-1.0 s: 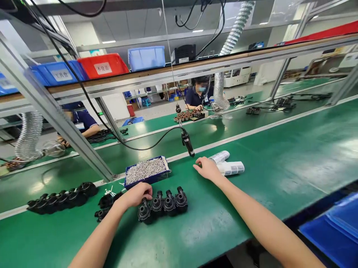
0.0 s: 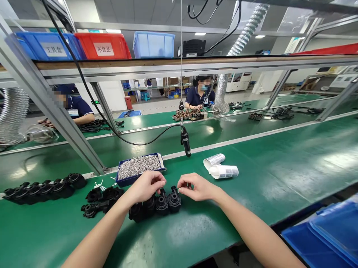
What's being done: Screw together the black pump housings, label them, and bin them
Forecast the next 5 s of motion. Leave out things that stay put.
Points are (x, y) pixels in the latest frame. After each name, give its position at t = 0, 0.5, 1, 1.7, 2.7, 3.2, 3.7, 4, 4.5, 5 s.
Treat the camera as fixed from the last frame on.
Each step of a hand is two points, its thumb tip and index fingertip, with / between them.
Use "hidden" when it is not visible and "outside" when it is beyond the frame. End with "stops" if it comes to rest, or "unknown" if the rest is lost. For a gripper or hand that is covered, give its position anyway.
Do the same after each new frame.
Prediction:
small silver screw: (178, 185) (178, 182) (179, 179) (179, 201) (178, 204) (178, 204) hidden hidden hidden hidden
small silver screw: hidden hidden hidden hidden hidden hidden (156, 184) (157, 192) (160, 206) (163, 223)
left hand: (167, 184)/(164, 187) (171, 186)/(171, 190) (169, 186)/(173, 188) (170, 192)/(172, 195) (132, 184)/(138, 185) (133, 191)/(139, 190) (151, 184)/(151, 189) (166, 194)/(168, 200) (156, 188)/(160, 183) (157, 190)/(159, 184)
right hand: (179, 190)/(179, 192) (176, 191)/(175, 185) (182, 182)/(175, 180) (179, 205)/(182, 204) (180, 199)/(180, 203) (179, 200)/(179, 203) (177, 188)/(175, 188) (171, 200)/(169, 200) (173, 197)/(169, 199) (173, 218)/(175, 221)

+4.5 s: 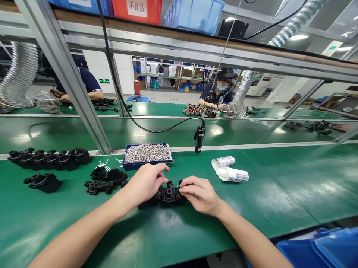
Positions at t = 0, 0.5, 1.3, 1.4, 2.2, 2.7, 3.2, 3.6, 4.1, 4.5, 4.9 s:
small silver screw: (166, 196) (168, 213) hidden hidden (177, 196) (177, 197) (176, 188) hidden hidden hidden hidden
left hand: (165, 178)/(169, 174) (165, 180)/(167, 175) (169, 183)/(170, 177) (161, 176)/(160, 175) (123, 189)/(126, 179) (127, 186)/(131, 182) (131, 191)/(136, 188) (163, 183)/(166, 186) (168, 183)/(171, 178) (131, 160)/(134, 158) (132, 159)/(135, 160)
right hand: (184, 191)/(180, 192) (179, 211)/(180, 213) (172, 225)/(175, 223) (173, 225)/(175, 226) (183, 194)/(176, 190) (181, 198)/(173, 192) (182, 197)/(176, 196) (183, 193)/(179, 190) (184, 190)/(181, 193) (181, 184)/(179, 187) (177, 184)/(176, 187)

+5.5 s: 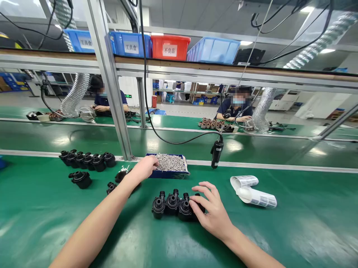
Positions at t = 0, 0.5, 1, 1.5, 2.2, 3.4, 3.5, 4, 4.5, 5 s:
small silver screw: hidden (161, 162) (197, 199) (187, 199) (189, 199) hidden hidden hidden hidden hidden
left hand: (153, 167)/(156, 169) (166, 162)/(162, 164) (207, 196)/(195, 194) (194, 193)/(190, 193) (199, 195)/(190, 195) (172, 193)/(171, 185) (172, 193)/(171, 185) (173, 189)/(171, 186) (158, 185)/(159, 184) (155, 188)/(159, 188)
right hand: (194, 199)/(191, 200) (197, 197)/(194, 198) (201, 202)/(198, 204) (197, 208)/(195, 209) (189, 211)/(193, 207) (185, 211)/(180, 208) (185, 212)/(181, 209) (184, 218)/(180, 209) (208, 187)/(199, 184) (182, 171)/(182, 169)

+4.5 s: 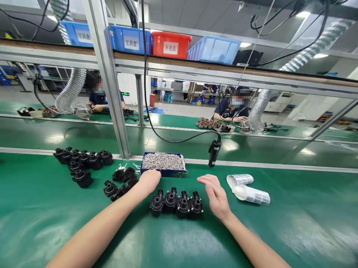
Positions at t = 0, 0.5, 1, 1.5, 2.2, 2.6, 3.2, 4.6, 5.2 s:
small silver screw: hidden hidden hidden (185, 165) (190, 174) (189, 178) (181, 185) hidden hidden
left hand: (156, 183)/(157, 182) (153, 186)/(157, 186) (162, 183)/(162, 185) (177, 190)/(177, 193) (177, 191)/(176, 194) (185, 188)/(183, 177) (177, 184)/(182, 185) (159, 194)/(169, 194) (163, 192)/(165, 180)
right hand: (206, 185)/(197, 183) (180, 170)/(180, 168) (166, 158)/(166, 161) (187, 163)/(185, 164) (193, 171)/(191, 172) (191, 175)/(189, 176) (185, 184)/(183, 188) (175, 200)/(175, 205) (172, 202)/(176, 203)

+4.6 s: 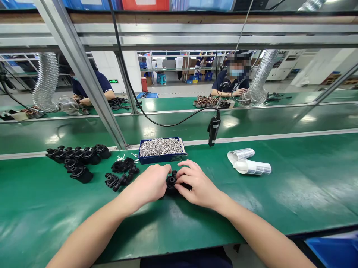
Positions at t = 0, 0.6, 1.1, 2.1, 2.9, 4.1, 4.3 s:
left hand: (159, 180)/(169, 178) (163, 177)/(164, 165) (159, 181)/(160, 169) (153, 176)/(157, 175) (150, 171)/(153, 171) (152, 171)/(156, 172) (153, 170)/(158, 171)
right hand: (176, 183)/(176, 187) (173, 185)/(177, 186) (173, 185)/(178, 188) (175, 148)/(176, 151) (176, 145)/(175, 148) (166, 177)/(156, 172) (166, 176)/(157, 171)

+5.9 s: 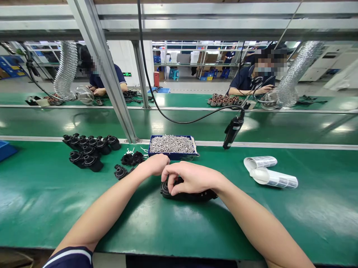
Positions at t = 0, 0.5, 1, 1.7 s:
left hand: (164, 171)/(164, 172) (160, 173)/(163, 175) (158, 189)/(155, 185) (162, 196)/(159, 192)
right hand: (172, 194)/(164, 186) (171, 194)/(165, 188) (164, 178)/(164, 180) (173, 168)/(172, 164)

